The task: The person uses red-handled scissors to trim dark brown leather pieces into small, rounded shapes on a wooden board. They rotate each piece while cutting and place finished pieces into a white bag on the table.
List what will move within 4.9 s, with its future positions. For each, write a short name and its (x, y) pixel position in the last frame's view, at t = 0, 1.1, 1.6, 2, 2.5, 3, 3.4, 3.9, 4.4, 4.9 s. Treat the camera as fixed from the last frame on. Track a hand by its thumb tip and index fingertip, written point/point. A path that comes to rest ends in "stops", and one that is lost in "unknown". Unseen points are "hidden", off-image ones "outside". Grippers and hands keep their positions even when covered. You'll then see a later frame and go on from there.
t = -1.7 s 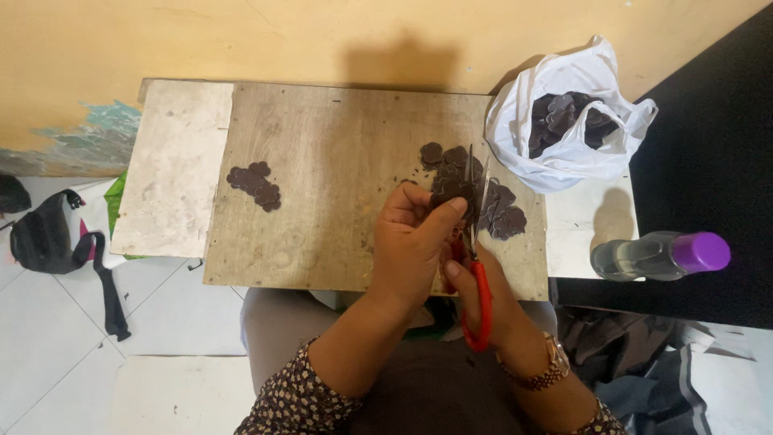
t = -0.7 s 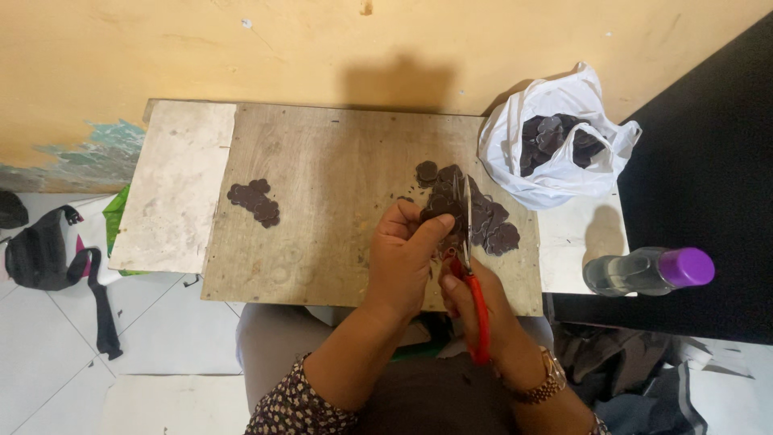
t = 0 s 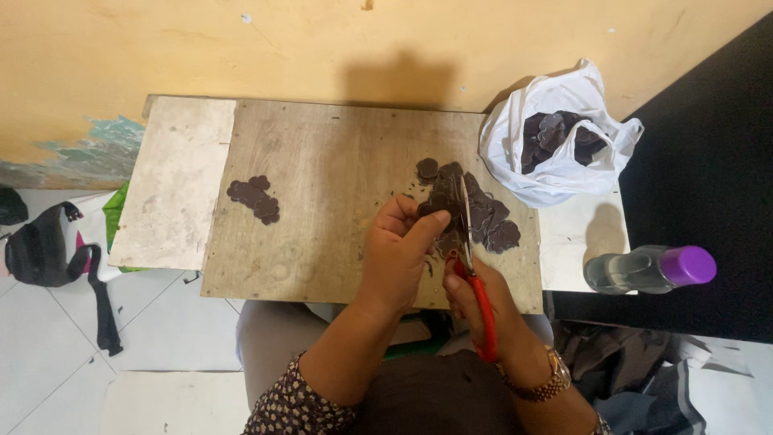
left hand: (441, 216)/(428, 220) (431, 213)/(423, 215) (440, 217)/(426, 218) (440, 219)/(427, 219) (438, 218)/(426, 218) (443, 222)/(432, 221) (441, 221)/(427, 220) (439, 222)/(427, 215) (433, 221)/(414, 194) (435, 227)/(413, 193)
right hand: (449, 278)/(444, 283) (445, 279)/(444, 290) (447, 283)/(446, 286) (449, 280)/(447, 286) (447, 290)/(448, 290) (447, 284)/(447, 287) (446, 284)/(447, 291) (448, 286)/(452, 291) (445, 287)/(455, 295) (445, 294)/(451, 298)

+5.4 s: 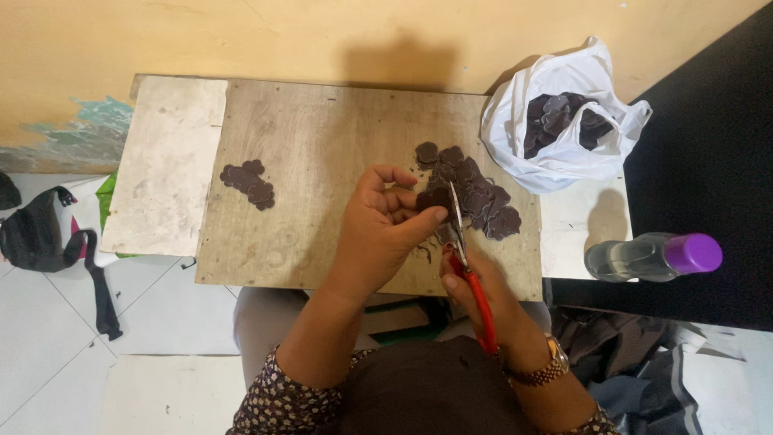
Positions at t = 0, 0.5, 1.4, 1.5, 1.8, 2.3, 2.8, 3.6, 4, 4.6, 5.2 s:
left hand: (436, 210)/(414, 180) (433, 213)/(409, 181) (430, 215)/(406, 182) (431, 214)/(406, 184) (433, 218)/(407, 186) (438, 221)/(413, 191) (442, 221)/(421, 192) (448, 225)/(432, 196) (445, 223)/(431, 195) (446, 224)/(441, 218) (447, 227)/(446, 219)
right hand: (443, 276)/(446, 279) (446, 279)/(451, 282) (443, 282)/(445, 285) (443, 282)/(448, 283) (441, 288)/(440, 281) (441, 289)/(441, 278) (443, 292)/(439, 275) (447, 289)/(439, 261) (445, 288)/(438, 268) (452, 290)/(446, 281) (456, 297)/(443, 277)

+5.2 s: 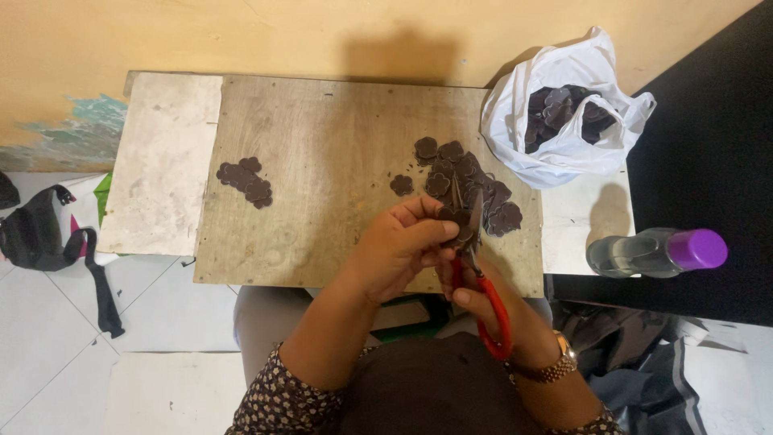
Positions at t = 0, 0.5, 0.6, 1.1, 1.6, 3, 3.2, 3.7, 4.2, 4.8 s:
left hand: (447, 225)/(446, 216) (449, 228)/(449, 221) (450, 226)/(450, 220) (449, 224)/(452, 223) (450, 225)/(448, 220) (483, 162)/(481, 152) (496, 151)/(497, 142) (477, 166)/(479, 162) (470, 165)/(471, 159) (465, 160)/(475, 151)
right hand: (457, 295)/(443, 275) (454, 292)/(442, 265) (450, 294)/(443, 276) (455, 290)/(444, 274) (452, 290)/(449, 275) (472, 226)/(460, 215) (477, 221)/(471, 217) (474, 235)/(473, 235) (471, 221)/(469, 230) (473, 231)/(462, 226)

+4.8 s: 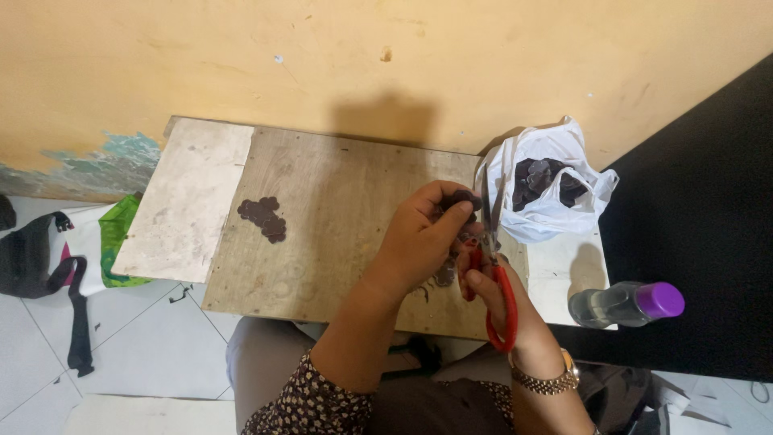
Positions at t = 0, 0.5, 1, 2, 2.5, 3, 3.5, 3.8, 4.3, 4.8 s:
left hand: (464, 208)/(472, 202) (469, 213)/(467, 203) (482, 214)/(474, 207) (476, 215)/(467, 208) (468, 213)/(472, 207) (474, 221)/(470, 203) stops
right hand: (468, 271)/(458, 268) (464, 278)/(457, 269) (469, 269)/(463, 271) (469, 270)/(464, 279) (462, 284)/(456, 277) (464, 281)/(464, 278) (470, 283)/(467, 280) (472, 282)/(469, 279) (466, 283)/(462, 274) (468, 280)/(470, 279)

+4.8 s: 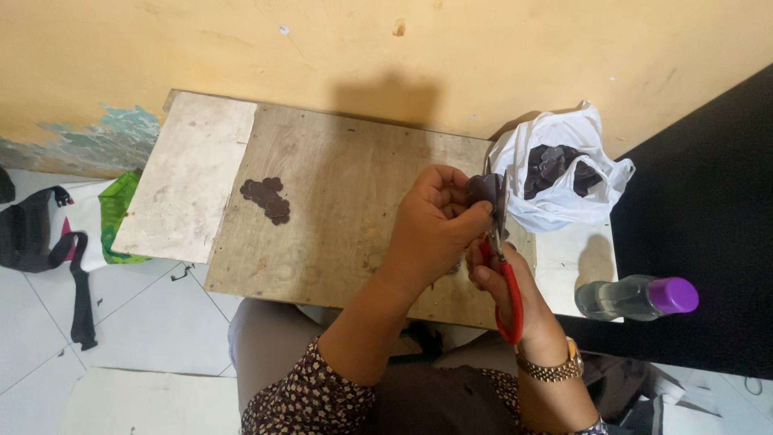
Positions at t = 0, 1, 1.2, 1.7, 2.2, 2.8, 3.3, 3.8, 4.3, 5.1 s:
left hand: (485, 206)/(474, 189) (486, 211)/(485, 203) (492, 214)/(489, 212) (494, 215)/(494, 212) (493, 216)/(492, 213) (486, 209)/(490, 211) (490, 213)/(486, 217) (495, 216)/(487, 220) (494, 215)/(488, 218) (487, 204)/(493, 204)

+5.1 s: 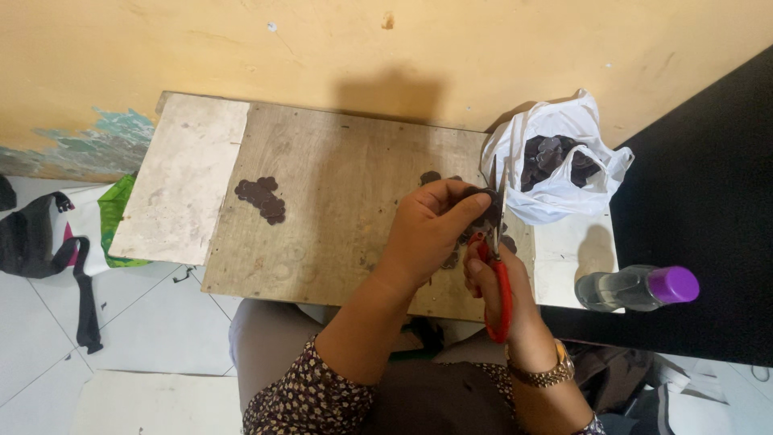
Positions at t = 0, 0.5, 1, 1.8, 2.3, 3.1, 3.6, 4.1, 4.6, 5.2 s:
left hand: (482, 198)/(487, 197) (475, 195)/(480, 195) (475, 191)/(477, 190) (472, 196)/(472, 181) (477, 201)/(473, 190) (468, 199)/(467, 185) (464, 195)/(463, 179) (462, 200)/(456, 183) (458, 200)/(452, 183) (465, 203)/(464, 209)

